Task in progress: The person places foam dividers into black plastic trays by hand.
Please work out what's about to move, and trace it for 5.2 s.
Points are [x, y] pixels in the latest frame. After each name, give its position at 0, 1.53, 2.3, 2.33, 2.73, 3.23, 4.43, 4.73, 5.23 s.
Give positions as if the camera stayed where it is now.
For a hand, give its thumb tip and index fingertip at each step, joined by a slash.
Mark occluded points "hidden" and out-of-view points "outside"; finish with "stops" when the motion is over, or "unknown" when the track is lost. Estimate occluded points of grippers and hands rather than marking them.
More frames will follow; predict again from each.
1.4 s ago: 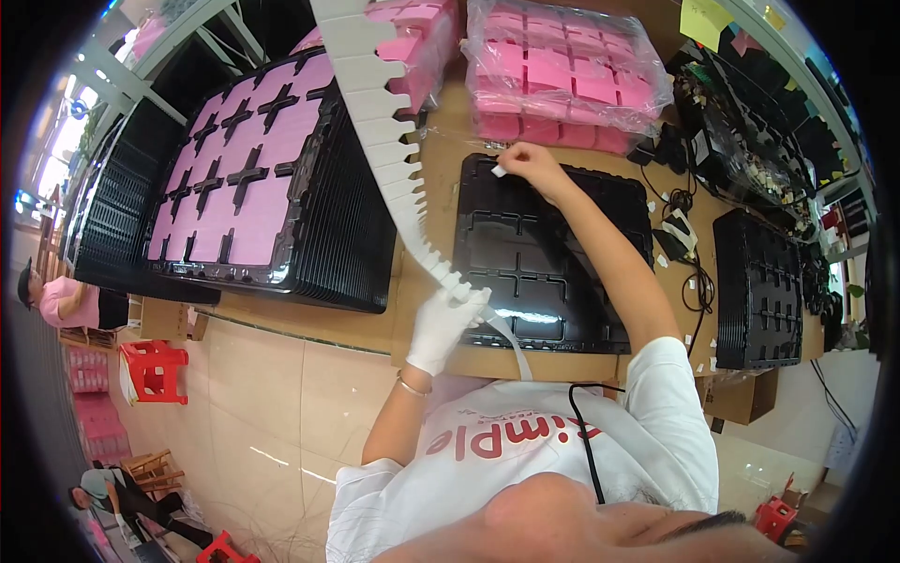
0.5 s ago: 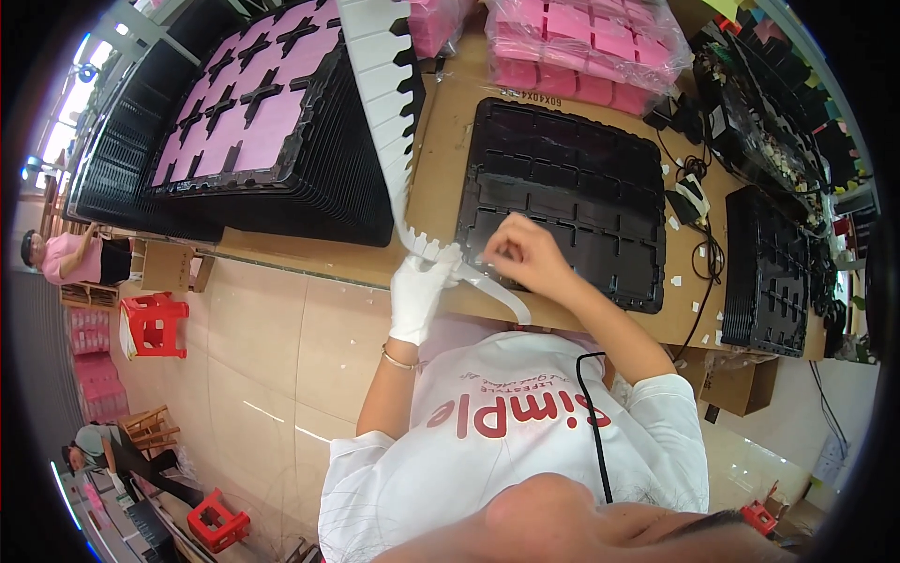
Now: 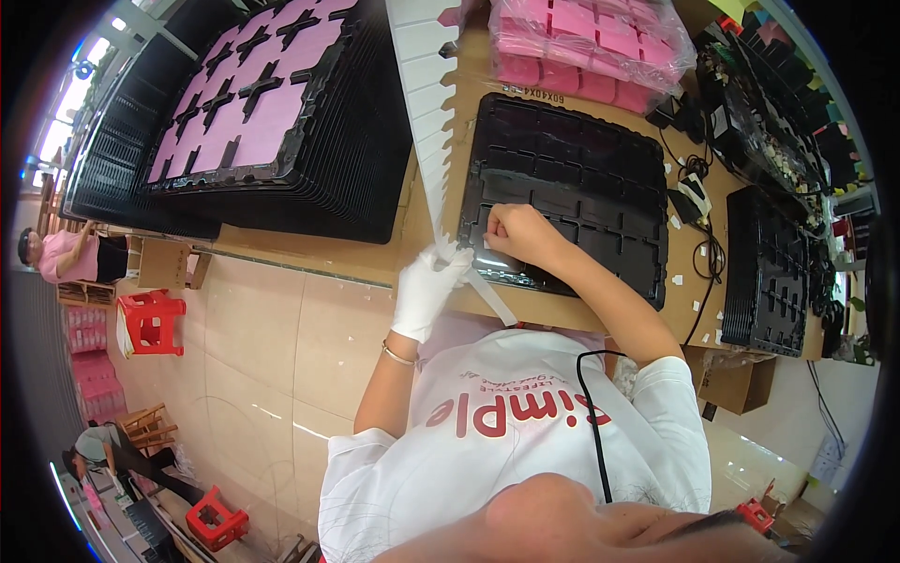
white adhesive tab strip: [429, 141] [434, 68] [429, 79] [431, 82] [463, 80] [548, 117] [521, 123] [471, 132] [347, 177]
small white adhesive tab: hidden [630, 159] [630, 157] [630, 157] [620, 229] hidden hidden hidden hidden
small white adhesive tab: hidden hidden hidden hidden hidden [563, 263] [625, 295] hidden hidden
left hand: [467, 252]/[459, 249] [497, 219]/[491, 218] [499, 224]/[492, 221] [498, 224]/[492, 221] [530, 240]/[522, 236] [556, 241]/[548, 241] [538, 241]/[528, 240] [516, 288]/[508, 281] [469, 332]/[468, 321]
right hand: [489, 235]/[495, 229] [628, 160]/[631, 160] [631, 154]/[638, 156] [630, 156]/[637, 158] [625, 222]/[620, 217] [568, 273]/[574, 268] [638, 289]/[640, 291] [697, 365]/[700, 364] [750, 365]/[753, 366]

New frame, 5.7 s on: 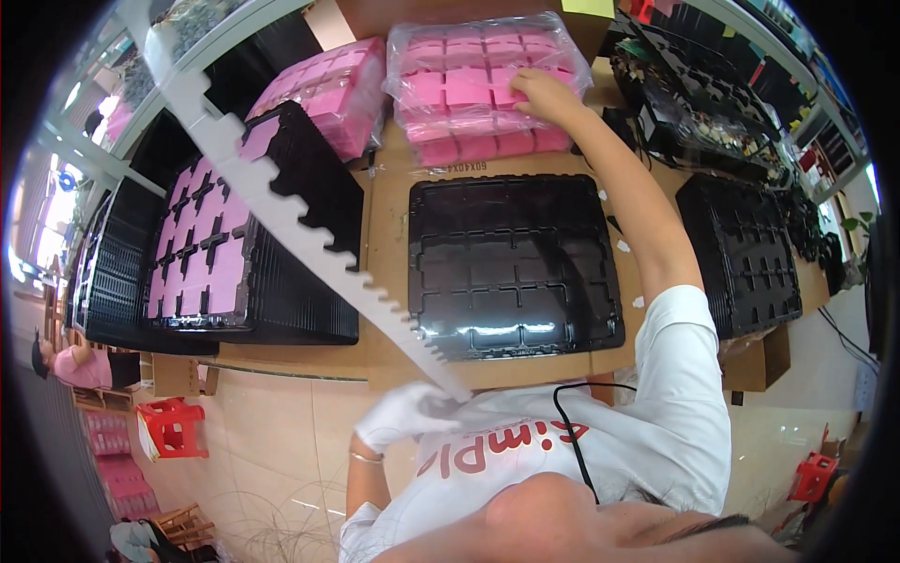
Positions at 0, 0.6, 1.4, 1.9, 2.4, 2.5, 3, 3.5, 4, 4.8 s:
white adhesive tab strip: [288, 232] [337, 245] stops
black plastic tray: [513, 265] [513, 265] [513, 265] [513, 265] [513, 265] [513, 265] [513, 265] [513, 265] [513, 265] [290, 223]
pink foam divider sheet: [481, 73] [471, 74] [481, 63] [491, 143] [502, 252] [504, 257] [510, 264] [508, 265] [510, 265] [299, 210]
left hand: [442, 414]/[437, 394] [421, 183]/[422, 201] [445, 119]/[458, 105] [423, 185]/[422, 182] [431, 312]/[418, 305] [434, 315]/[417, 303] [431, 312]/[407, 289] [457, 225]/[439, 201] [435, 349]/[442, 326] [161, 271]/[143, 275]
right hand: [512, 101]/[510, 87] [517, 95]/[517, 92] [552, 54]/[555, 51] [593, 174]/[580, 164] [593, 303]/[604, 287] [595, 303]/[606, 289] [603, 298]/[614, 286] [552, 212]/[557, 186] [600, 332]/[589, 313] [640, 297]/[638, 266]

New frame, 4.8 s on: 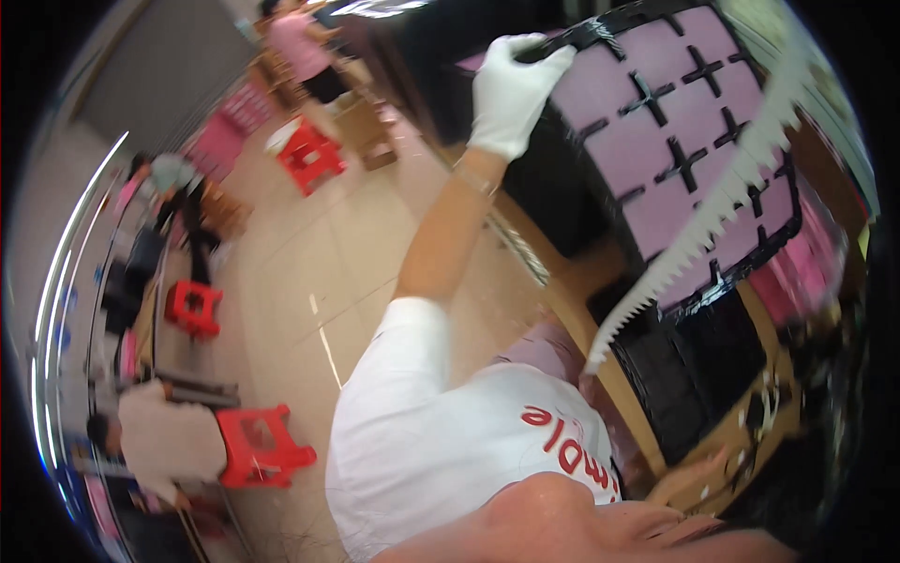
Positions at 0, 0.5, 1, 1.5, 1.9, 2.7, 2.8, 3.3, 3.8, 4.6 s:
white adhesive tab strip: [710, 218] [710, 218] [710, 218] [710, 218] [661, 213] [666, 200] [675, 203] [674, 190] [667, 185] [644, 174]
black plastic tray: [675, 158] [588, 80] [580, 82] stops
pink foam divider sheet: [675, 158] [587, 78] stops
small white adhesive tab: hidden hidden hidden hidden [639, 338] [690, 291] [704, 271] [681, 265] [682, 266] hidden
left hand: [568, 62]/[540, 45] [501, 33]/[477, 20] [619, 167]/[629, 129] [624, 304]/[634, 262] [640, 304]/[640, 302] [636, 305]/[626, 300] [634, 315]/[623, 306] [635, 318]/[623, 321] [632, 320]/[621, 313] [632, 302]/[622, 306]
right hand: [705, 463]/[723, 447] [708, 455]/[720, 443] [697, 454]/[713, 443] [702, 438]/[719, 426] [637, 342]/[634, 332] [693, 293]/[694, 292] [705, 269]/[705, 269] [686, 264]/[689, 264] [685, 265]/[689, 266] [637, 320]/[639, 317]

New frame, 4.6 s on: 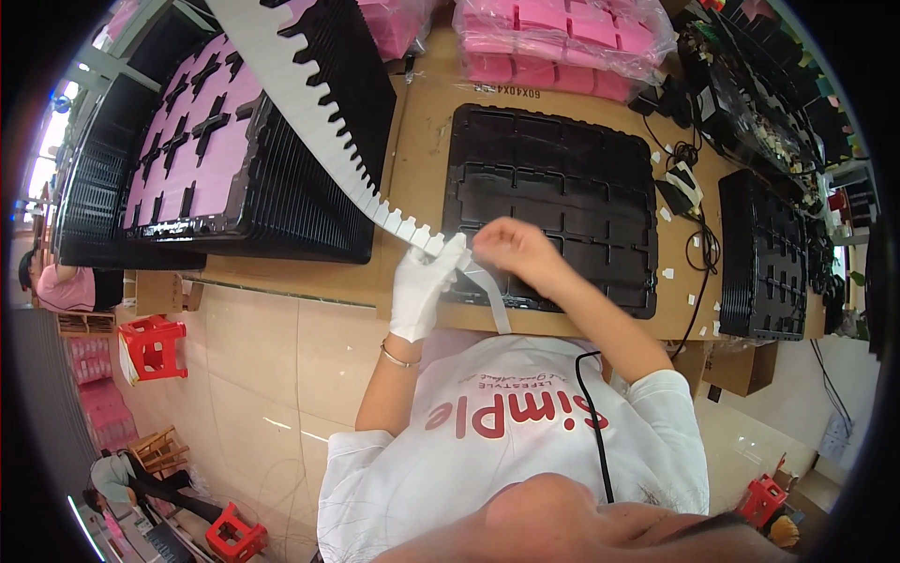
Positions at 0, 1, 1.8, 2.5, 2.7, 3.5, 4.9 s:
white adhesive tab strip: [330, 148] [408, 165] [372, 165] [344, 98] [333, 107] [337, 109] [433, 122]
left hand: [459, 239]/[455, 249] [456, 266]/[447, 272] [464, 257]/[460, 258] [481, 215]/[473, 224] [478, 218]/[471, 224] [463, 214]/[455, 225] [543, 259]/[536, 264]
right hand: [481, 245]/[480, 239] [474, 259]/[477, 250] [495, 248]/[492, 247] [617, 154]/[618, 153] [622, 146]/[624, 147] [611, 146]/[618, 149] [546, 281]/[548, 276]

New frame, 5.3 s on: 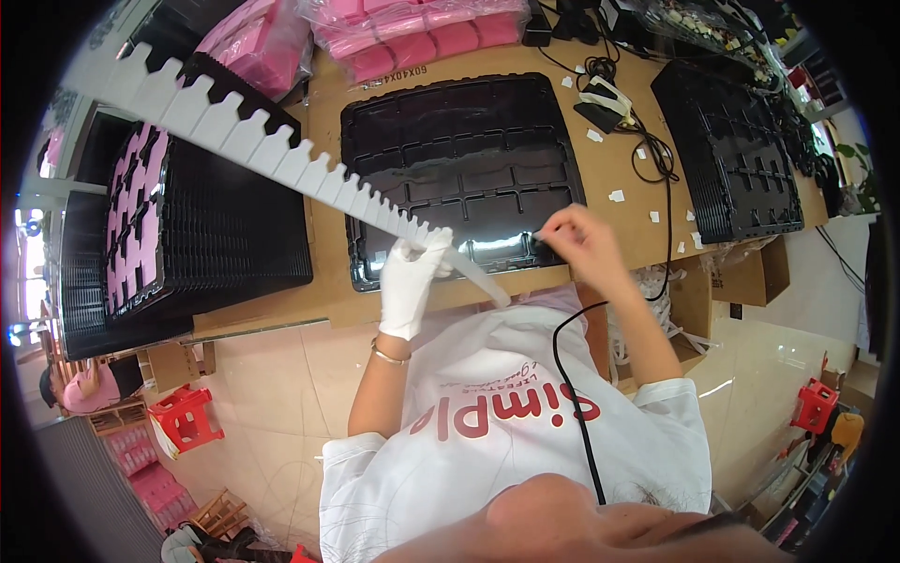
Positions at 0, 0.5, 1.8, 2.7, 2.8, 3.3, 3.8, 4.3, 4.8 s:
white adhesive tab strip: [281, 165] [280, 179] [283, 170] [231, 200] [208, 238] [200, 176] stops
pink foam divider sheet: hidden hidden hidden hidden hidden outside outside outside [436, 28]
small white adhesive tab: [539, 236] [554, 223] [552, 228] hidden hidden hidden hidden hidden hidden
left hand: [448, 233]/[440, 235] [441, 233]/[432, 239] [438, 232]/[431, 233] [433, 313]/[427, 304] [442, 320]/[435, 315] [232, 335]/[289, 305] [384, 67]/[376, 83] [452, 6]/outside [341, 74]/[357, 69]
right hand: [539, 240]/[543, 235] [556, 218]/[565, 213] [557, 226]/[566, 226] [749, 257]/[751, 254] [616, 68]/[615, 53] outside outside outside [541, 50]/[533, 47]

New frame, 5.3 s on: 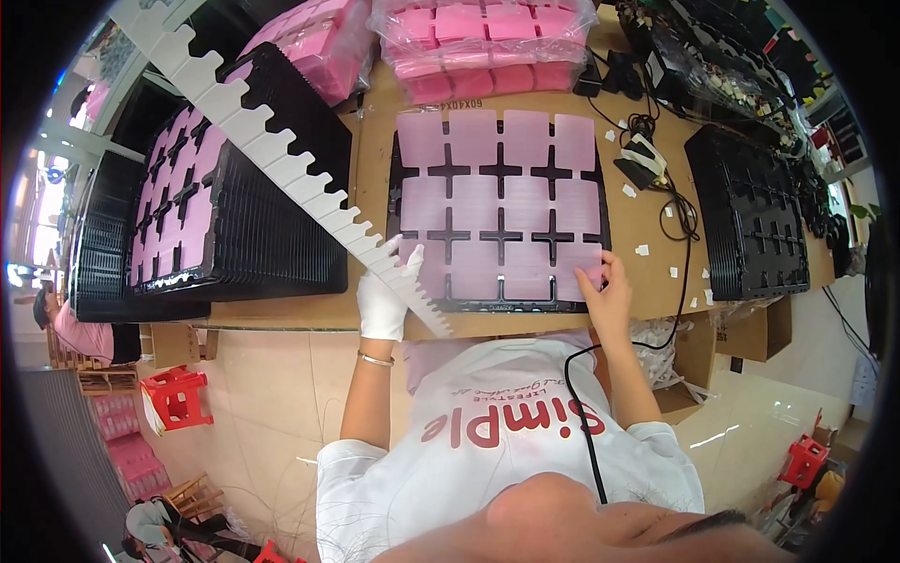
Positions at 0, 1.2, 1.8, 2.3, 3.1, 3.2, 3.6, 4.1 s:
black plastic tray: [499, 222] [499, 222] [504, 225] [511, 235] [191, 168] [174, 177] [163, 200] [163, 200]
pink foam divider sheet: [499, 207] [499, 216] [504, 223] [511, 233] [181, 175] [169, 177] [159, 200] [159, 200]
left hand: [420, 253]/[406, 245] [437, 185]/[420, 161] [410, 300]/[394, 287] [401, 295]/[377, 299] [106, 253]/[105, 245] [106, 255]/[106, 248] [147, 214]/[131, 204] [228, 219]/[220, 185]
right hand: [578, 270]/[596, 252] [569, 177]/[574, 156] [604, 278]/[612, 243] [611, 296]/[627, 255] [613, 274]/[620, 240] [607, 271]/[614, 237] [606, 262]/[616, 232] [587, 269]/[596, 240]

